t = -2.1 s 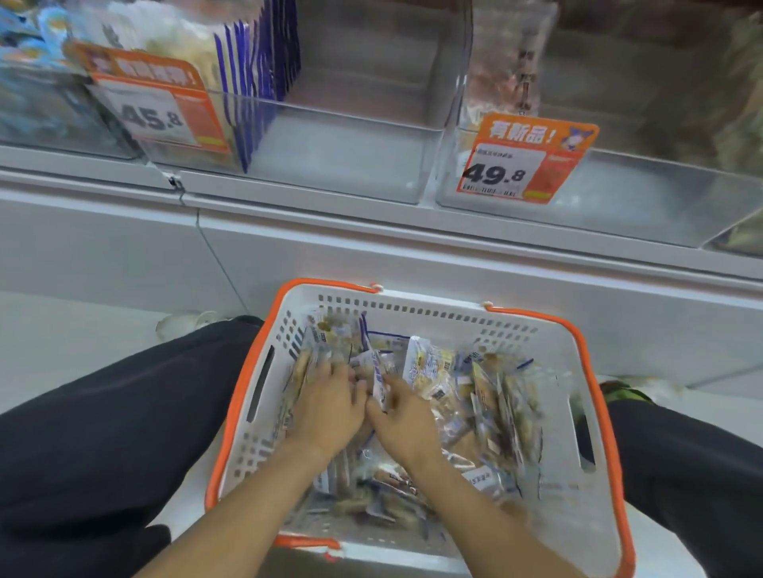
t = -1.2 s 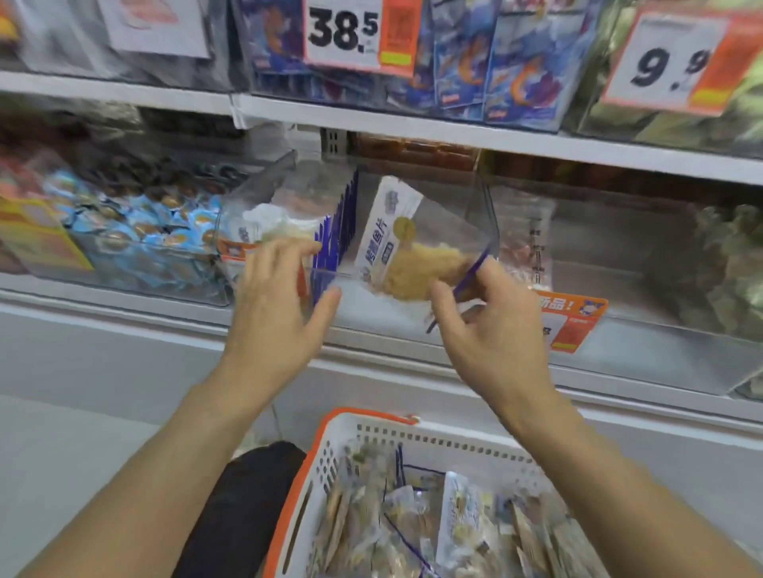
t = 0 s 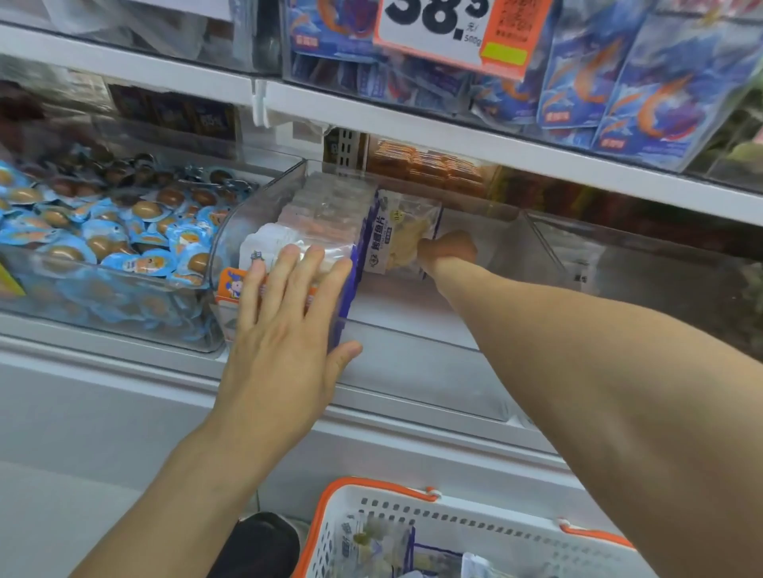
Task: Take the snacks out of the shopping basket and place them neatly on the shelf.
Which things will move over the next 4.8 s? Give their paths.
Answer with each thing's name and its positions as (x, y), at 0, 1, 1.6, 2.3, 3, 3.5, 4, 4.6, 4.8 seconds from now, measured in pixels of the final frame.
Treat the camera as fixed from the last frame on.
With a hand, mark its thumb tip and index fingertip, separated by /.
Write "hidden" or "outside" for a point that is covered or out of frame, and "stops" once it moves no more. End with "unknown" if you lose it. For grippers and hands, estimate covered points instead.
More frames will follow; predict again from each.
clear packet of brown snack strips: hidden outside outside outside (579, 338) (572, 314) (577, 315) (578, 311) (569, 316)
left hand: (351, 345)/(337, 264) outside outside (610, 500)/(625, 440) (577, 409)/(534, 329) (576, 407)/(529, 332) (569, 411)/(529, 333) stops
right hand: (418, 242)/(439, 247) outside outside outside (586, 368)/(608, 373) (560, 345)/(589, 320) (554, 346)/(589, 338) (555, 342)/(591, 312) (550, 360)/(573, 345)

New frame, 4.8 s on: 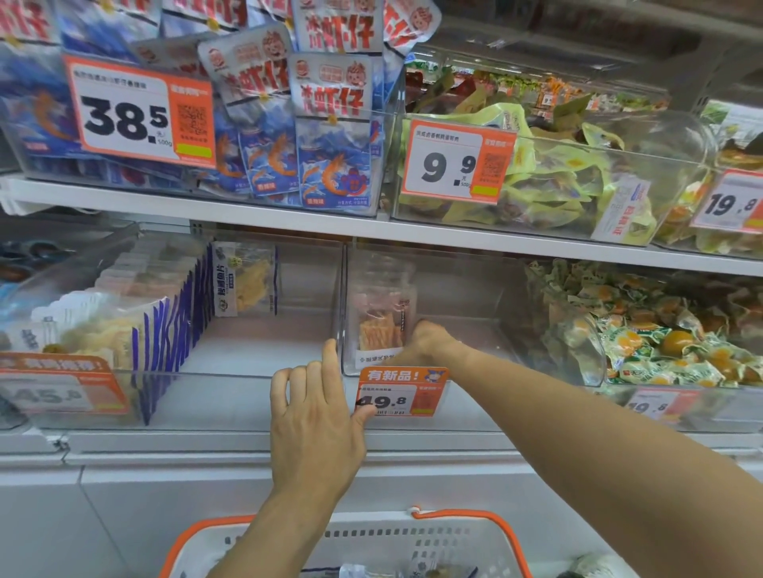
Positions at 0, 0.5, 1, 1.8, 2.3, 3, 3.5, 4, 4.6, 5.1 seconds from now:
yellow fish fillet packet with blue edge: hidden hidden hidden outside outside (258, 332) (254, 284) (234, 282) (241, 286) (241, 286)
left hand: (368, 410)/(321, 351) (345, 411)/(331, 363) outside outside outside (184, 399)/(173, 353) (205, 421)/(179, 384) (195, 409)/(182, 361) outside outside
right hand: (374, 368)/(400, 351) (467, 300)/(465, 307) outside outside outside (277, 363)/(293, 376) (261, 290)/(283, 292) (255, 287)/(265, 283) outside outside

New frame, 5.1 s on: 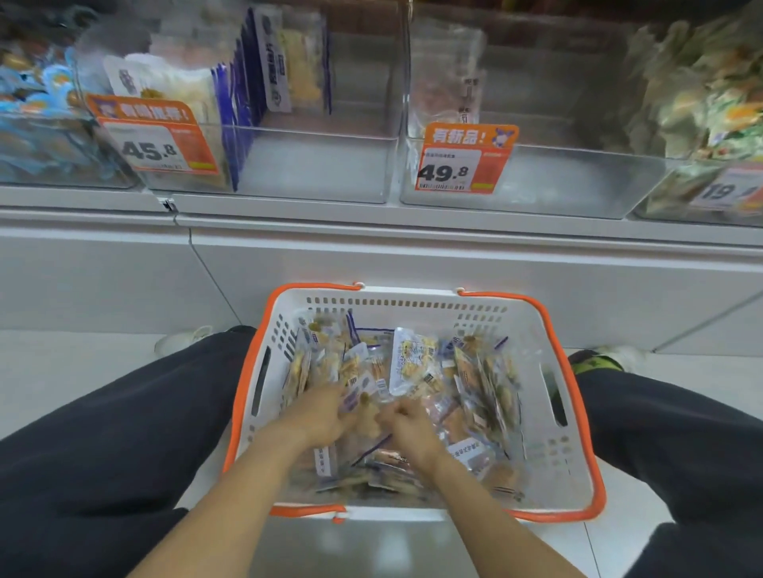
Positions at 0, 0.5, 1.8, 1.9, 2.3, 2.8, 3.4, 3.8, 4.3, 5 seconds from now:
yellow fish fillet packet with blue edge: (364, 411) (390, 345) (299, 65) (295, 62) (299, 61) (297, 59) stops
clear packet of brown snack strips: hidden (312, 450) (312, 450) (312, 450) (312, 450) (312, 450) (312, 450) (321, 455) (390, 371) (517, 219)
left hand: (360, 410)/(355, 392) (359, 345)/(363, 340) (264, 159)/(241, 148) (265, 161)/(242, 150) (267, 159)/(245, 149) (262, 156)/(241, 140) (327, 405)/(320, 350) (338, 425)/(329, 404) (388, 371)/(379, 357) (488, 237)/(484, 219)
right hand: (382, 423)/(384, 423) (422, 344)/(407, 346) (307, 72)/(329, 60) (301, 79)/(320, 65) (299, 78)/(337, 44) (305, 77)/(352, 67) (346, 422)/(362, 402) (335, 448)/(337, 455) (414, 355)/(419, 360) (543, 261)/(556, 240)

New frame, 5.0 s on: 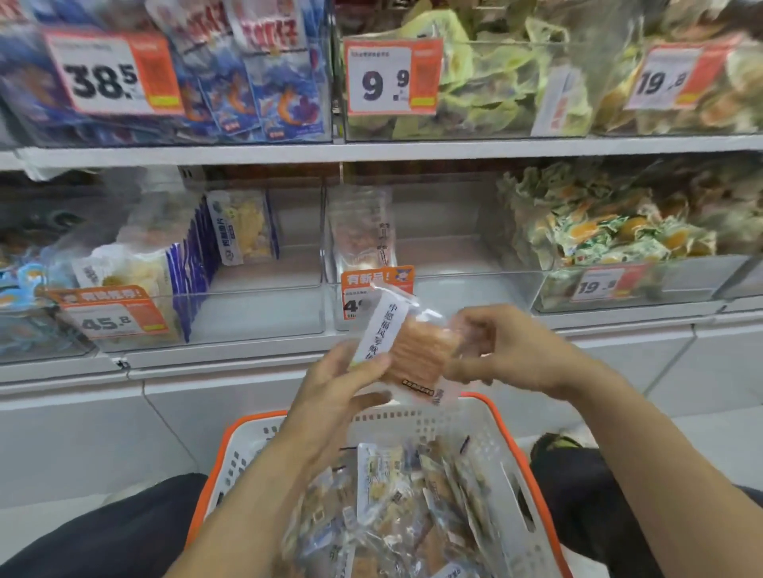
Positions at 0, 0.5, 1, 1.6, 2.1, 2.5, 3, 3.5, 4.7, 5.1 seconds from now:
clear packet of brown snack strips: (408, 347) (412, 203) (369, 257) (362, 248) stops
clear packet of brown snack strips: hidden hidden hidden hidden hidden hidden (377, 489) (398, 538) (365, 396) (353, 355)
left hand: (390, 363)/(391, 344) (352, 293)/(339, 251) (350, 287)/(322, 236) (345, 286)/(319, 241) (341, 283)/(317, 239) (336, 283)/(316, 235) (367, 362)/(383, 360) (387, 517)/(368, 491) (367, 435)/(333, 366) (329, 342)/(345, 303)
right hand: (444, 374)/(448, 356) (443, 209)/(429, 187) (384, 276)/(388, 248) (365, 272)/(386, 236) (368, 269)/(385, 212) (369, 275)/(388, 206) (409, 286)/(419, 309) (419, 537)/(425, 463) (393, 405)/(379, 397) (410, 330)/(394, 335)

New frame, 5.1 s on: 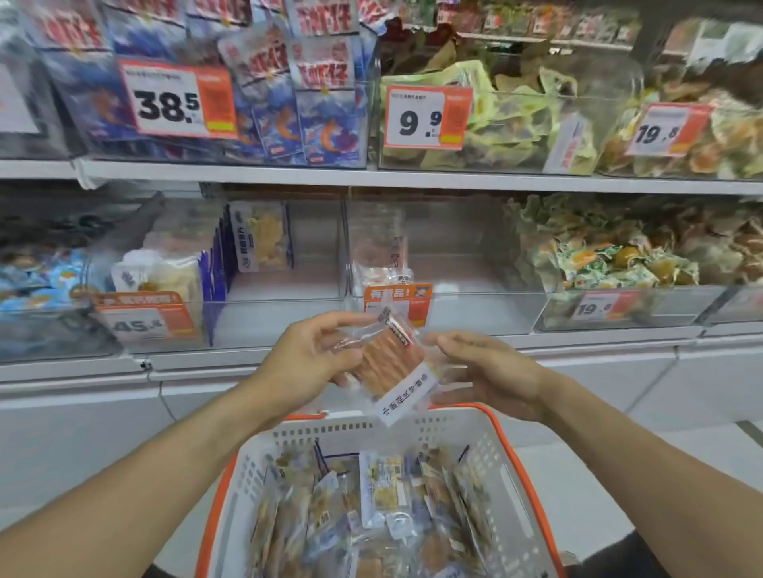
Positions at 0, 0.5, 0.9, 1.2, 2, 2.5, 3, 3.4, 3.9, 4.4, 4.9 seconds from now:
clear packet of brown snack strips: (391, 367) (429, 234) (383, 279) (380, 283) (385, 276) stops
yellow fish fillet packet with blue edge: (385, 487) (385, 487) (385, 487) (385, 487) (385, 487) (385, 487) (369, 479) (389, 407) (310, 229) (274, 235) (267, 239)
left hand: (362, 355)/(377, 319) (359, 287)/(338, 249) (370, 317)/(339, 269) (367, 314)/(339, 271) (372, 388)/(380, 381) (367, 535)/(358, 508) (360, 484)/(364, 478) (367, 426)/(359, 414) (276, 303)/(267, 275) (256, 311)/(254, 301) (252, 309)/(252, 302)
right hand: (435, 346)/(417, 350) (444, 255)/(452, 242) (400, 295)/(418, 295) (396, 301)/(415, 292) (405, 372)/(406, 369) (380, 546)/(386, 482) (378, 500)/(374, 475) (410, 403)/(413, 403) (325, 246)/(318, 240) (286, 233)/(290, 234) (272, 242)/(293, 237)

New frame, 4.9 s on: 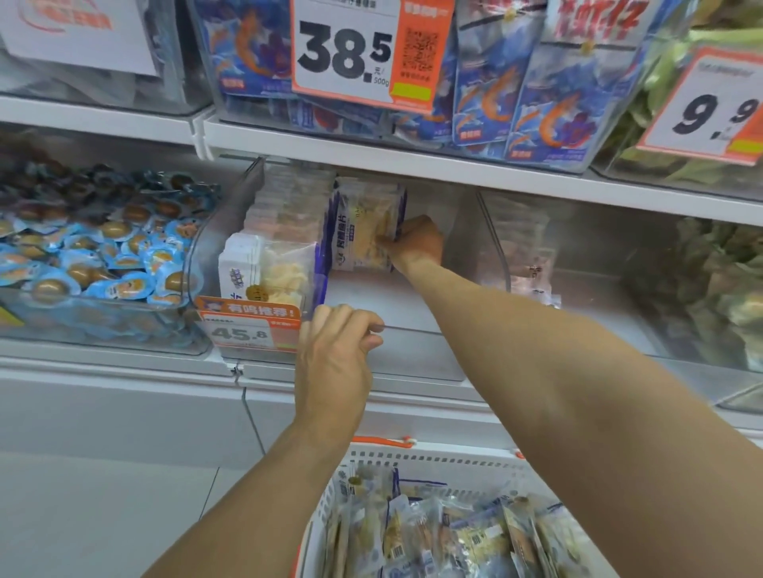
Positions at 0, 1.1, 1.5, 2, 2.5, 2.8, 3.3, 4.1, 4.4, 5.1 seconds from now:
yellow fish fillet packet with blue edge: hidden outside outside (488, 535) (477, 506) (500, 483) (481, 298) (366, 228) stops
left hand: (370, 333)/(375, 327) outside/(384, 548) outside (450, 476)/(456, 507) (468, 553)/(450, 497) (502, 540)/(486, 488) (431, 358)/(403, 298) (361, 342)/(364, 335) (362, 346)/(367, 335) (424, 535)/(423, 516)
right hand: (380, 234)/(402, 230) outside (499, 574)/outside (492, 543)/(472, 510) (513, 544)/(502, 496) (518, 502)/(520, 437) (489, 352)/(498, 348) (379, 259)/(392, 250) (382, 266)/(388, 261) (500, 529)/(494, 518)

